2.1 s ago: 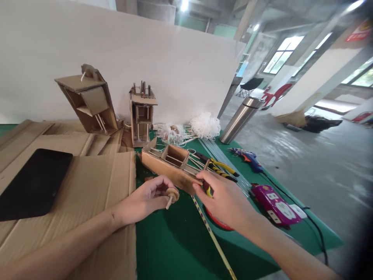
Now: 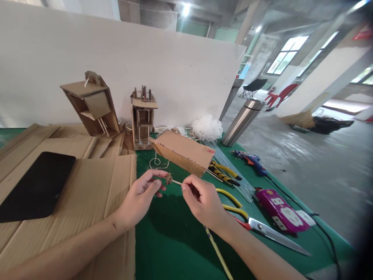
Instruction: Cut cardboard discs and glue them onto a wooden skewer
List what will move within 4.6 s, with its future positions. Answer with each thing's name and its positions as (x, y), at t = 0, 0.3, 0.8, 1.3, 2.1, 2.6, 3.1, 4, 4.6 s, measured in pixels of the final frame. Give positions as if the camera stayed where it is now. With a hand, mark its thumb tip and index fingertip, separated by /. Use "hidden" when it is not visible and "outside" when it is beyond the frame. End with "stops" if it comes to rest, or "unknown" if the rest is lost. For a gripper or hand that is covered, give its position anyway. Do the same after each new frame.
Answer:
left hand: (163, 179)/(168, 176) (164, 176)/(164, 178) (165, 176)/(164, 179) (163, 175)/(162, 183) (163, 176)/(162, 179) (163, 175)/(162, 180) (163, 176)/(163, 181) stops
right hand: (182, 186)/(186, 195) (182, 184)/(187, 196) (182, 183)/(185, 193) (181, 183)/(187, 195) (181, 182)/(183, 190) (181, 183)/(181, 187) (182, 184)/(181, 187) (181, 183)/(177, 185) (179, 185)/(177, 187)

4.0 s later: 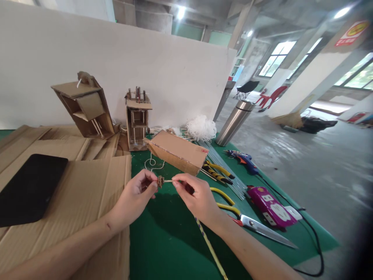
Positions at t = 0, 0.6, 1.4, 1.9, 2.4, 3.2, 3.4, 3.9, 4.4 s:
wooden skewer with cardboard discs: (162, 181) (162, 182) (159, 193) (160, 195) (161, 197) stops
left hand: (158, 180)/(157, 183) (159, 180)/(157, 184) (145, 168)/(140, 170) (149, 173)/(150, 177) (146, 185)/(150, 182) (157, 190)/(155, 183) (155, 188)/(156, 193) (156, 193)/(148, 203) (156, 193)/(148, 203)
right hand: (175, 183)/(172, 185) (174, 184)/(172, 187) (171, 190)/(169, 193) (172, 194)/(170, 194) (171, 194)/(169, 193) (172, 161)/(171, 166) (178, 120)/(178, 122) (169, 132)/(170, 129) unknown

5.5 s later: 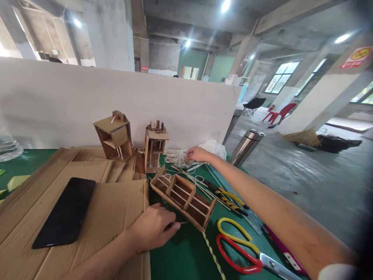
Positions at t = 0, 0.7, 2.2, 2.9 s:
small clear plastic bag: (182, 159) (192, 143) (179, 152) (180, 155)
left hand: (177, 223)/(169, 232) (177, 224)/(168, 232) (176, 224)/(169, 233) (167, 218)/(169, 219)
right hand: (184, 156)/(185, 154) (187, 145)/(188, 141) (183, 148)/(185, 143) (182, 198)/(181, 175)

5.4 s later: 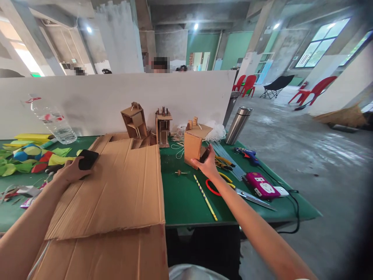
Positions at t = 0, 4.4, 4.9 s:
long cardboard frame model with string: (196, 145) (183, 141) (183, 141)
L-shaped cardboard piece: hidden (182, 170) (192, 169)
left hand: (92, 167)/(81, 156) (140, 175)/(134, 159) (162, 175)/(161, 170)

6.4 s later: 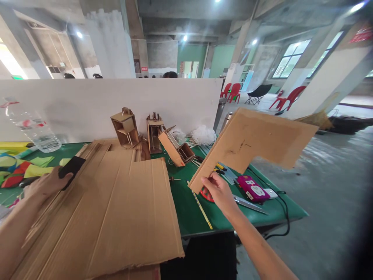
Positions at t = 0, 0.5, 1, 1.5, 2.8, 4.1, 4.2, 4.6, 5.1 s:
wooden skewer with cardboard discs: (174, 180) (174, 180) (174, 180) (175, 178) (187, 184) (185, 193) (184, 193) stops
L-shaped cardboard piece: (248, 144) (241, 143) (240, 146) (248, 147) (235, 165) (233, 209) (234, 211) (234, 216) (232, 214)
yellow patterned pencil: (202, 208) (202, 208) (202, 208) (202, 208) (202, 208) (202, 208) (202, 209) (202, 212) (205, 224)
left hand: (74, 166)/(61, 166) (64, 169)/(58, 166) unknown
right hand: (200, 177)/(203, 182) (196, 172)/(198, 175) (195, 173)/(197, 178) (199, 171)/(200, 176) (194, 179)/(195, 182) (195, 194)/(196, 202) (193, 196)/(195, 202) (203, 215)/(203, 209) (223, 242)/(221, 243)

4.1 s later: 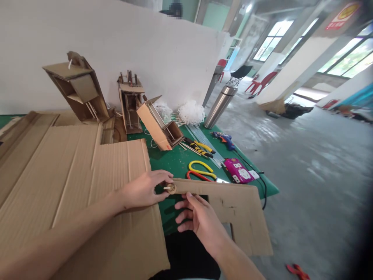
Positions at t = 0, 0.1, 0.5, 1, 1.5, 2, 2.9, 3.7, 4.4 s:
wooden skewer with cardboard discs: (171, 188) (170, 189) (167, 186) (167, 188) (170, 172) (168, 178) (166, 179) (170, 173) (174, 169)
L-shaped cardboard piece: (230, 206) (231, 209) (233, 216) (229, 212) (226, 209) (230, 219) stops
yellow patterned pencil: (184, 198) (185, 199) (190, 206) (193, 220) (234, 232) (186, 170) (178, 173) (183, 171) (187, 168)
left hand: (168, 194)/(173, 187) (166, 193)/(172, 187) (163, 192)/(169, 185) (167, 191)/(166, 188) (169, 192)/(170, 169) (168, 184)/(170, 173) (162, 175)/(167, 171) (162, 163)/(157, 179) (165, 172)/(156, 178)
right hand: (184, 189)/(183, 196) (181, 192)/(182, 197) (191, 209)/(190, 202) (212, 239)/(211, 241) (224, 232)/(230, 226) (183, 181)/(178, 180) (172, 186)/(174, 188) (177, 181)/(176, 185) (179, 178)/(181, 183)

